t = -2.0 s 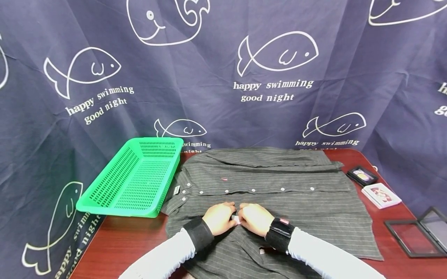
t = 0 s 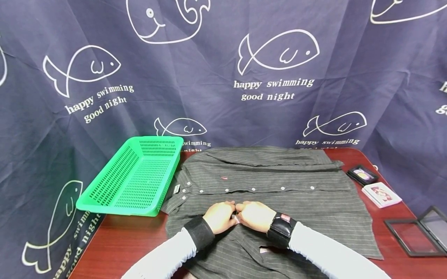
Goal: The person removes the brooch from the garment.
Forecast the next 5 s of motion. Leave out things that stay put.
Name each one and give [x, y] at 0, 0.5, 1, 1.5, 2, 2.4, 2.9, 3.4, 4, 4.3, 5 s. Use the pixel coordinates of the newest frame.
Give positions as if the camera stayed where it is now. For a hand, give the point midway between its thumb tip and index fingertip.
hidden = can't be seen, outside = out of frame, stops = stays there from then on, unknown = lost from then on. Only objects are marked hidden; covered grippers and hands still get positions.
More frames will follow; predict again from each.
round red and yellow brooch: [237, 219] [237, 219] [237, 220] [237, 219] [236, 218] [237, 217] [237, 213] [238, 211] stops
right hand: [243, 220] [245, 221] [245, 221] [248, 223] [248, 222] [248, 221] [246, 216] [246, 212] [249, 212] stops

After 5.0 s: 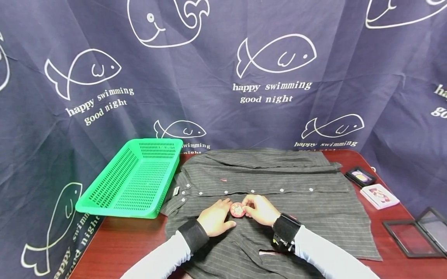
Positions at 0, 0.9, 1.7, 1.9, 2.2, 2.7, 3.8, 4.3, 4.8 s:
round red and yellow brooch: [237, 210] [238, 217] [241, 212] [243, 206] [246, 196] [246, 184] [251, 178] stops
left hand: [237, 214] [236, 218] [237, 218] [237, 218] [237, 217] [237, 218] [237, 217] [239, 216] [243, 197]
right hand: [248, 211] [249, 217] [251, 212] [252, 206] [255, 197] [257, 185] [261, 179] stops

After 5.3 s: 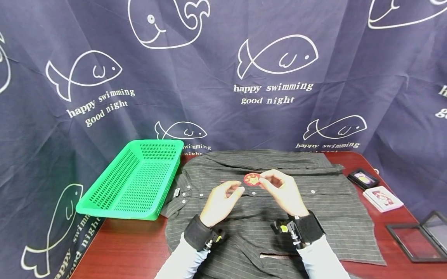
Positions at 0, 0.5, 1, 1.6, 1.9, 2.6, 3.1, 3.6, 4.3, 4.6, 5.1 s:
round red and yellow brooch: [252, 179] [249, 182] [243, 185] [242, 187] [242, 186] [246, 186] [245, 186] [247, 187] stops
left hand: [247, 187] [246, 185] [242, 187] [239, 190] [238, 189] [243, 189] stops
right hand: [264, 180] [261, 183] [255, 189] [252, 192] [255, 190] [257, 179] [252, 185] [252, 188] stops

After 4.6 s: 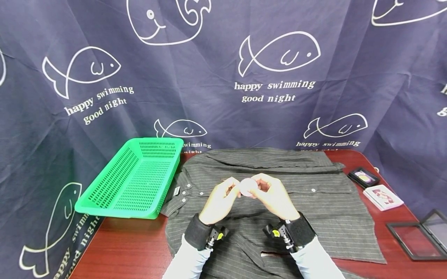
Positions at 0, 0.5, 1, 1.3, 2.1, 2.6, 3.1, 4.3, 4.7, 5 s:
right hand: [252, 187] [252, 188] [253, 188] [252, 189] [252, 188] [254, 186] [261, 182] [256, 191] [258, 193] [260, 193]

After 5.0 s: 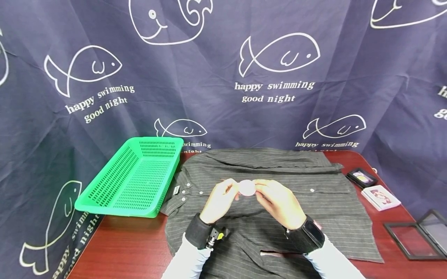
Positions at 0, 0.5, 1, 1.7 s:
round red and yellow brooch: [247, 188] [250, 187] [269, 185] [306, 187]
left hand: [244, 190] [245, 188] [240, 185] [229, 200]
right hand: [260, 192] [263, 191] [282, 190] [318, 193]

